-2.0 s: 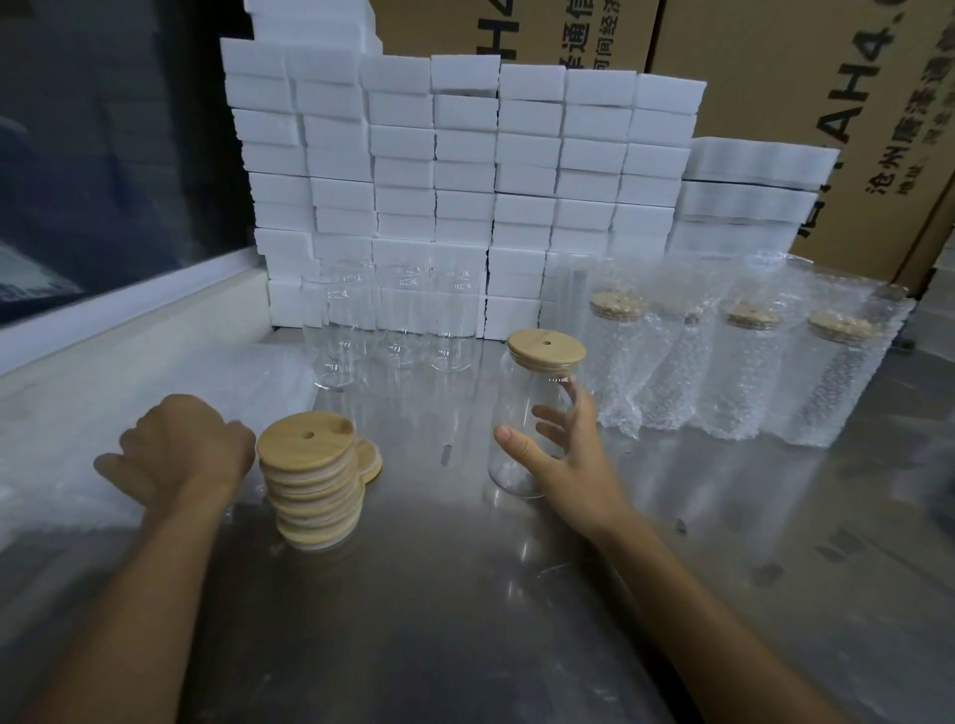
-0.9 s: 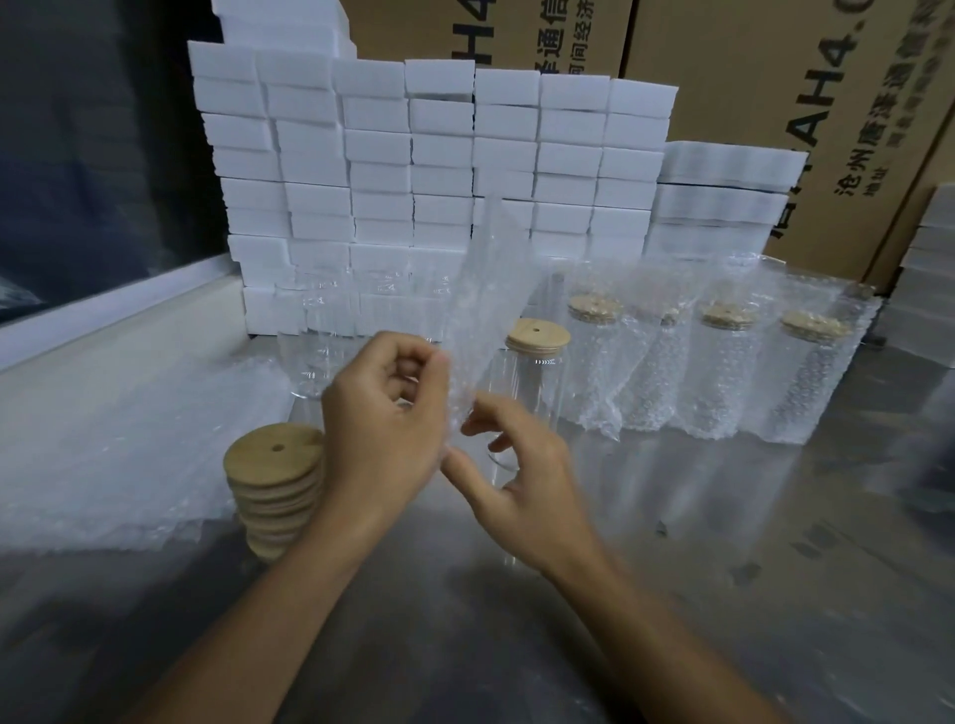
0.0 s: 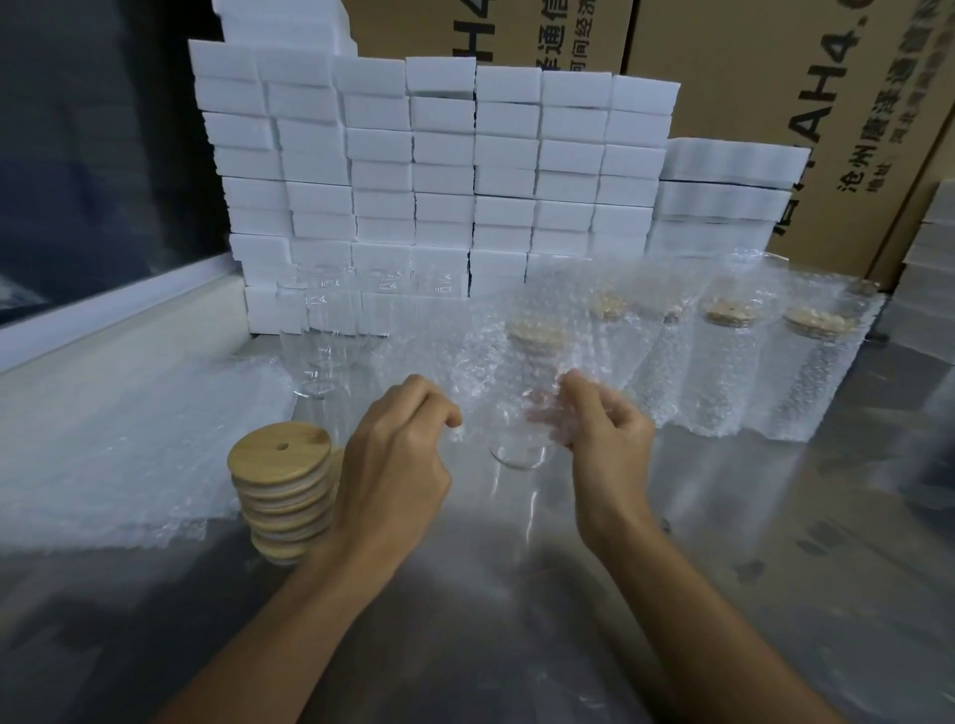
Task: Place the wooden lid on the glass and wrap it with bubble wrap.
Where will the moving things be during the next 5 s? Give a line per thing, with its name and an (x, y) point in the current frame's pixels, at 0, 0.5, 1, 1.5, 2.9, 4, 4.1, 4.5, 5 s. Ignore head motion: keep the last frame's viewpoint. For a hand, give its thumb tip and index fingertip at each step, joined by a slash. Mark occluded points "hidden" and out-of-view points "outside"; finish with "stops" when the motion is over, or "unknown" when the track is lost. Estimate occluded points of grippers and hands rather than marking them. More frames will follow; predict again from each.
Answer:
glass with wooden lid: (530, 396) (530, 396) (530, 396) (530, 396) (510, 391) (474, 426) (485, 433) (490, 440) (505, 415)
bubble wrap bag: (507, 351) (464, 396) (456, 405) (465, 412) (391, 398) (411, 392) (416, 401) (416, 403) (526, 416)
left hand: (400, 444)/(445, 427) (504, 439)/(482, 429) (440, 426)/(458, 428) (424, 427)/(431, 414) (441, 461)/(438, 385) (436, 472)/(451, 373) (453, 482)/(486, 380) (462, 459)/(497, 378) (537, 498)/(475, 361)
right hand: (568, 368)/(546, 387) (459, 456)/(499, 470) (484, 436)/(489, 454) (505, 425)/(503, 444) (505, 380)/(461, 404) (462, 464)/(475, 419) (467, 467)/(488, 430) (507, 416)/(528, 461) (578, 387)/(562, 397)

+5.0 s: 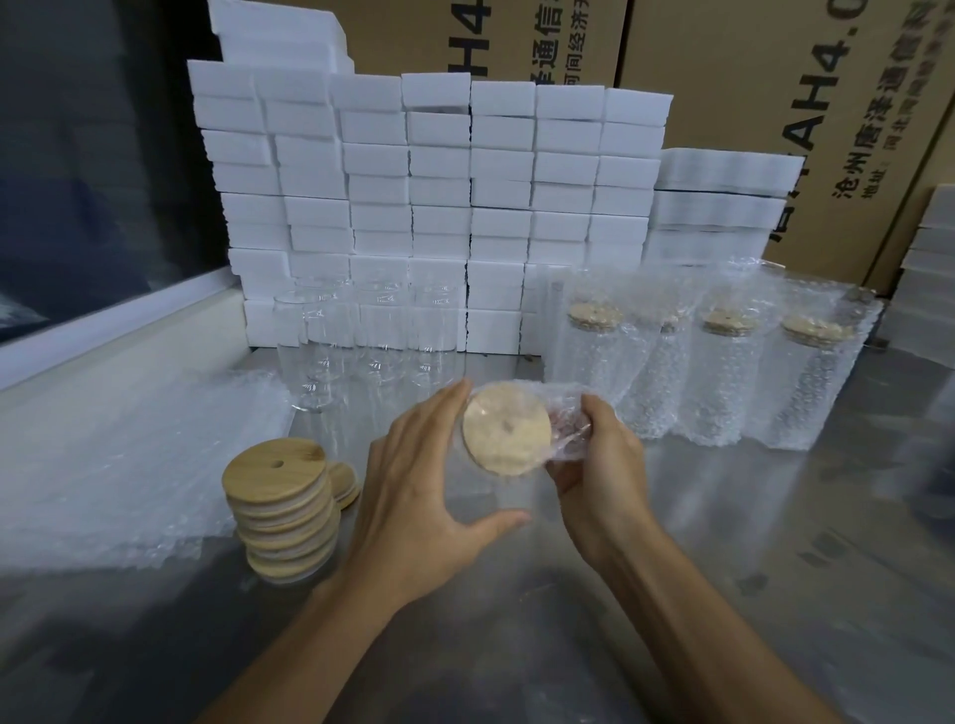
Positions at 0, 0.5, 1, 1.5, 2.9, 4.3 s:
glass with wooden lid: (500, 430) (467, 429) (448, 421) (464, 432) (505, 315) (514, 320)
bubble wrap bag: (522, 430) (468, 429) (448, 421) (463, 421) (504, 314) (514, 320)
left hand: (533, 514)/(470, 375) (504, 480)/(432, 374) (501, 463)/(417, 377) (504, 455)/(439, 381) (492, 489)/(477, 473) (458, 461)/(453, 461)
right hand: (575, 399)/(558, 410) (508, 394)/(507, 391) (494, 428)/(483, 401) (425, 502)/(456, 445) (499, 355)/(519, 344) (458, 451)/(500, 402)

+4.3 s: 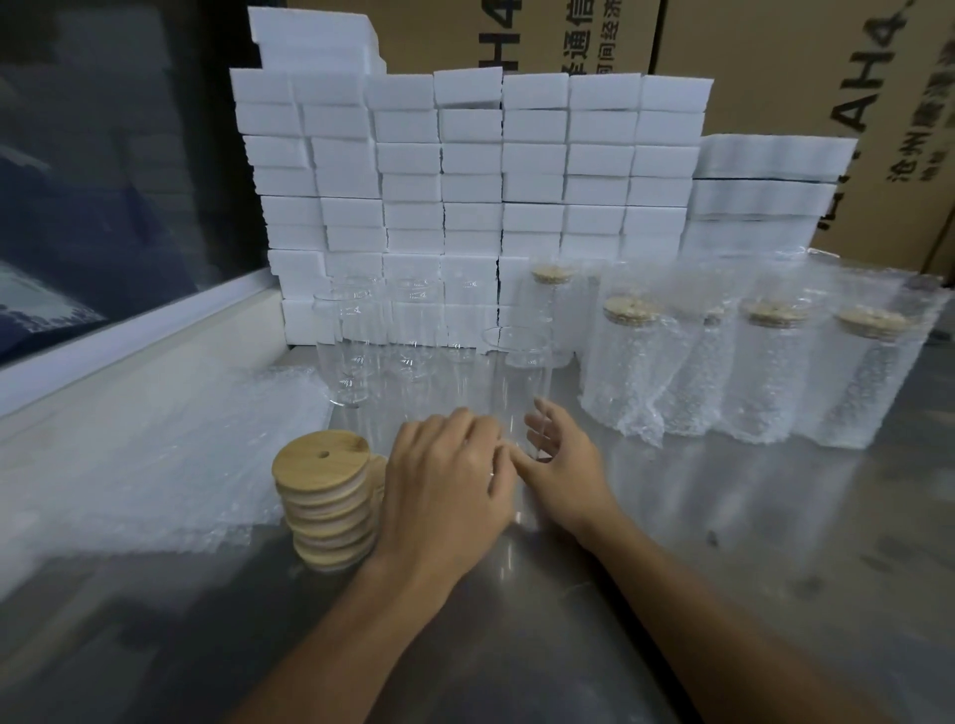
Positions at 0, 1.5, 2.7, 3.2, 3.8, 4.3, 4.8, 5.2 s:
clear drinking glass: (516, 385) (516, 385) (547, 437) (559, 450) (547, 435) (542, 443) (537, 433) (567, 398)
round wooden lid: (379, 475) (532, 442) (593, 382) (588, 393) (564, 374) (544, 364) (547, 359) (557, 349)
bubble wrap bag: hidden hidden hidden hidden hidden (212, 449) (253, 411) (322, 302)
left hand: (498, 455)/(493, 455) (540, 479)/(524, 408) (558, 497)/(517, 385) (586, 516)/(546, 397) (578, 508)/(504, 386) (431, 362)/(415, 355) (247, 450)/(224, 461) (255, 353)/(255, 355)
right hand: (495, 446)/(536, 397) (501, 442)/(500, 452) (589, 384)/(578, 360) (581, 377)/(558, 364) (503, 436)/(567, 348) (498, 447)/(548, 372) (504, 449)/(549, 376) (578, 387)/(621, 357)

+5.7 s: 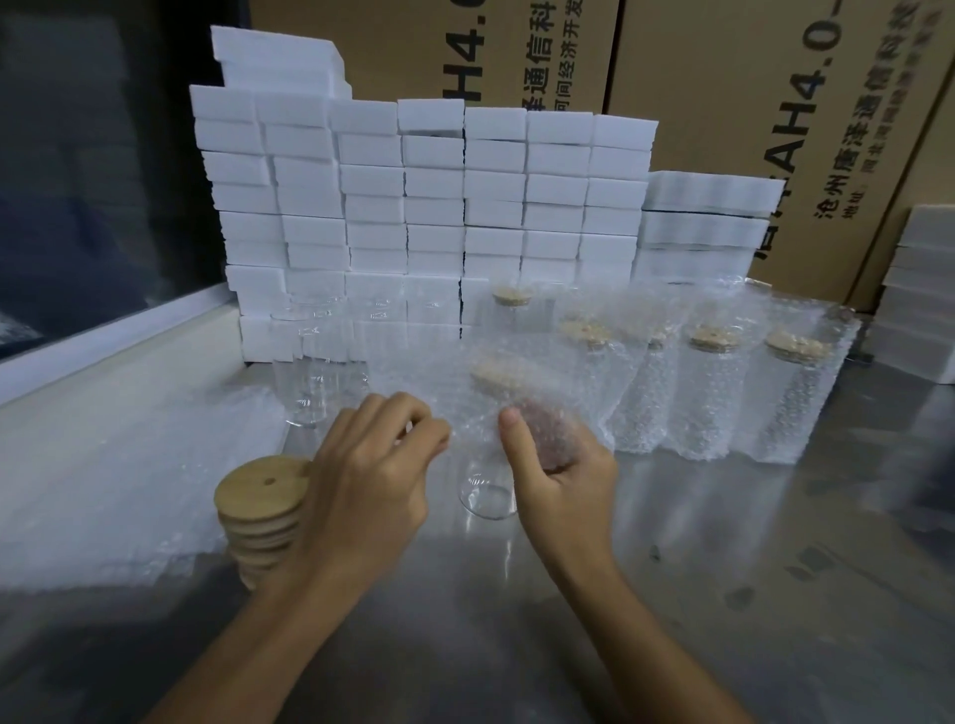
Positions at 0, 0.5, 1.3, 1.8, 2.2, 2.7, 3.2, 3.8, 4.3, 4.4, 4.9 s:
clear drinking glass: (494, 455) (494, 455) (494, 455) (494, 455) (494, 455) (502, 449) (462, 438) (496, 418) (464, 429) (455, 432) (431, 444)
round wooden lid: (504, 376) (504, 376) (504, 376) (504, 376) (504, 376) (512, 374) (534, 360) (584, 366) (506, 359) (497, 372) (477, 421)
bubble wrap bag: (477, 373) (422, 420) (417, 406) (422, 407) (410, 411) (417, 419) (382, 420) (390, 435) (385, 403) (385, 398) (410, 421)
left hand: (419, 438)/(429, 443) (480, 455)/(468, 462) (424, 450)/(424, 439) (414, 460)/(436, 460) (408, 459)/(427, 458) (413, 485)/(438, 434) (447, 481)/(437, 446) (442, 520)/(437, 401) (428, 488)/(408, 397) (439, 468)/(416, 400) (411, 497)/(412, 406)
right hand: (510, 410)/(511, 439) (457, 462)/(464, 488) (443, 469)/(457, 484) (443, 455)/(443, 484) (511, 416)/(531, 419) (462, 469)/(515, 421) (491, 400)/(411, 429) (499, 405)/(465, 399) (424, 484)/(458, 409) (420, 493)/(456, 414) (453, 448)/(432, 424)

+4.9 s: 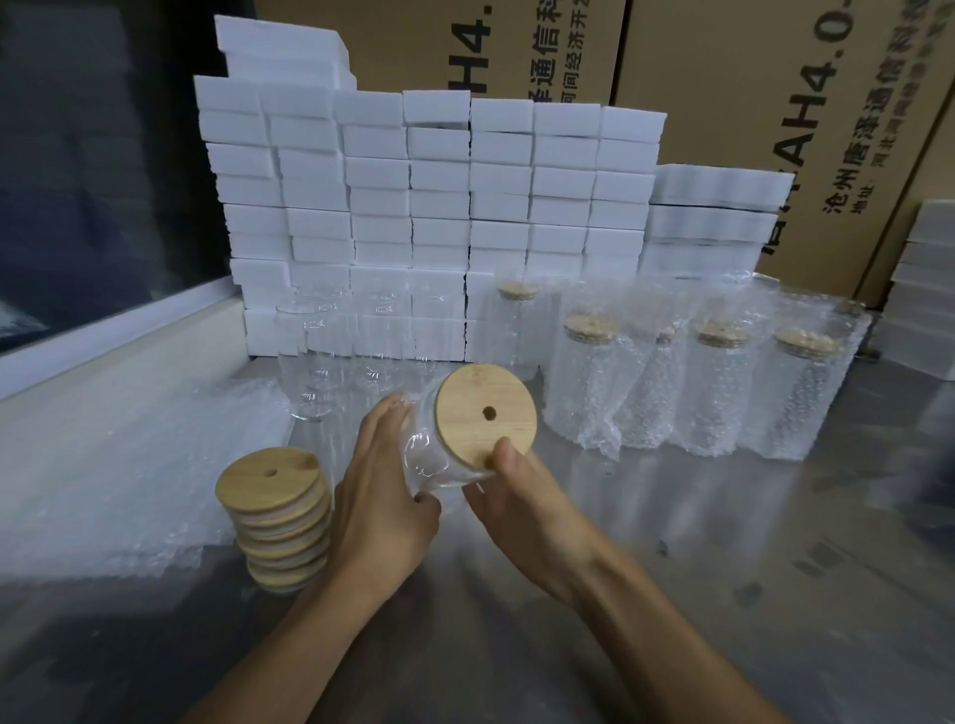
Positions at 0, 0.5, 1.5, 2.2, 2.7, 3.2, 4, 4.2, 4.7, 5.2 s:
clear drinking glass: (440, 437) (446, 433) (475, 445) (460, 457) (467, 449) (477, 452) (462, 450) (482, 427) (455, 443) (484, 369)
round wooden lid: (486, 415) (467, 451) (477, 427) (459, 391) (499, 405) (515, 416) (467, 378) (478, 355) (452, 371) (489, 319)
bubble wrap bag: (418, 415) (402, 421) (502, 430) (467, 452) (475, 434) (487, 434) (458, 443) (474, 420) (456, 416) (485, 358)
left hand: (418, 491)/(419, 399) (437, 488)/(435, 389) (503, 464)/(449, 371) (515, 486)/(456, 426) (511, 501)/(439, 400) (509, 508)/(445, 406) (392, 410)/(433, 421) (460, 417)/(456, 409) (465, 443)/(446, 415) (465, 483)/(449, 467)
right hand: (465, 441)/(440, 417) (437, 486)/(475, 422) (581, 399)/(548, 423) (566, 371)/(554, 382) (501, 404)/(524, 375) (564, 374)/(565, 380) (418, 494)/(438, 428) (447, 456)/(477, 400) (421, 505)/(452, 444) (457, 404)/(511, 394)

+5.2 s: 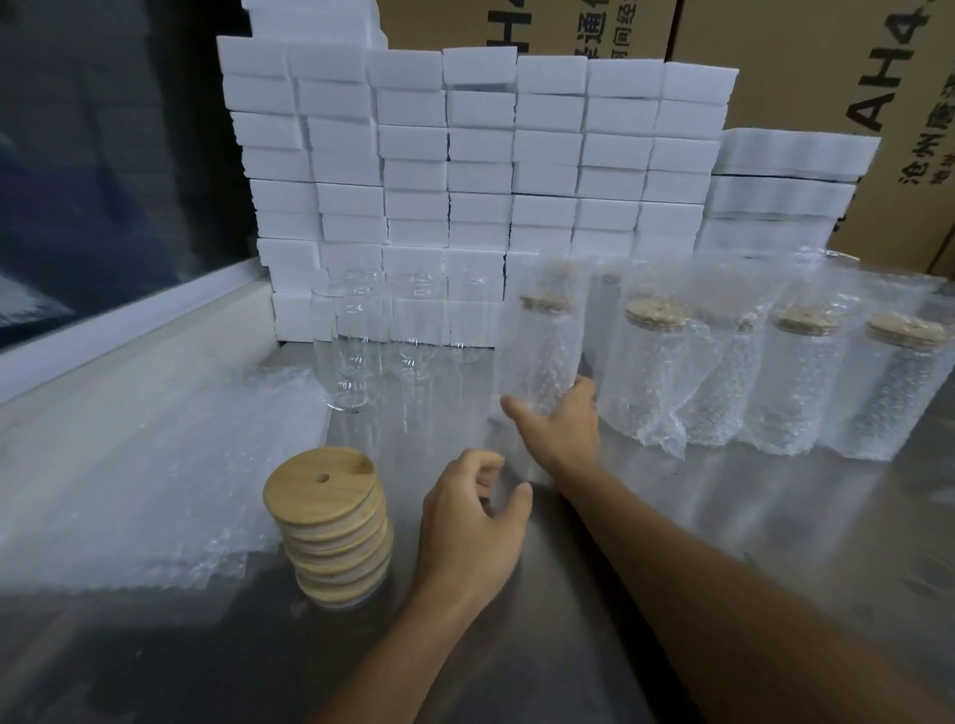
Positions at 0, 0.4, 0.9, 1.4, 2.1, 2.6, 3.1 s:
clear drinking glass: (540, 358) (575, 334) (584, 335) (584, 344) stops
round wooden lid: (546, 303) (580, 286) (590, 288) stops
bubble wrap bag: (540, 346) (575, 328) (584, 328) (583, 338) stops
clear drinking glass: (343, 351) (343, 351) (343, 351) (343, 351) (343, 351) (343, 353) (410, 398)
left hand: (524, 484)/(508, 468) (525, 486)/(515, 480) (524, 487)/(514, 482) (544, 495)/(539, 499) (223, 391)/(227, 394) (379, 317)/(302, 273) (447, 366)/(407, 344)
right hand: (505, 396)/(561, 385) (537, 361)/(605, 360) (563, 369)/(612, 363) (517, 428)/(532, 407) (504, 453)/(498, 461) (493, 448)/(491, 461) (492, 425)/(516, 406)

